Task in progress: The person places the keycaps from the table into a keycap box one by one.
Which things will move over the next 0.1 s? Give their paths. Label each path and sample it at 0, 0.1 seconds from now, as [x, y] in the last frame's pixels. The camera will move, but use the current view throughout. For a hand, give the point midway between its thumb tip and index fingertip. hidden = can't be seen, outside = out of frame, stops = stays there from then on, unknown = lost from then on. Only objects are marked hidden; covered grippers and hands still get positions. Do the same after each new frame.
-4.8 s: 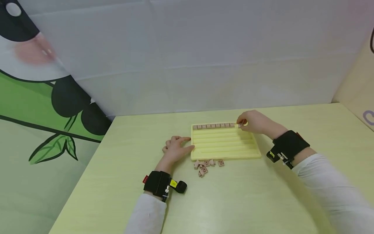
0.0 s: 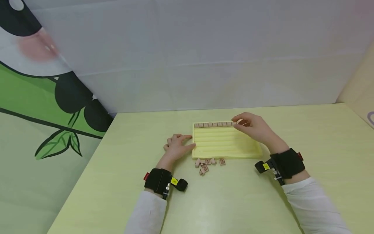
right hand: [227, 124] [221, 128]

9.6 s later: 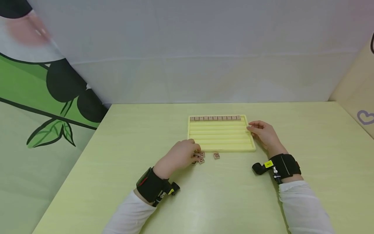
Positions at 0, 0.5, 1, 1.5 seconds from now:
left hand: [194, 156] [190, 162] [193, 157] [198, 146]
right hand: [242, 125] [241, 133] [241, 128] [242, 122]

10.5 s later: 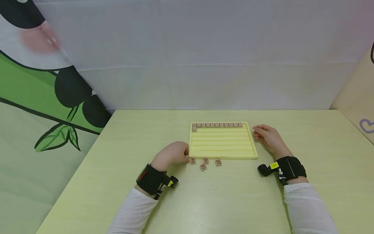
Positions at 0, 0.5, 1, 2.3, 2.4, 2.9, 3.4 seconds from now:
small pinkish-brown keycap: hidden hidden [188, 141] [192, 131] stops
left hand: [182, 158] [178, 154] [187, 144] [191, 130] [192, 131] stops

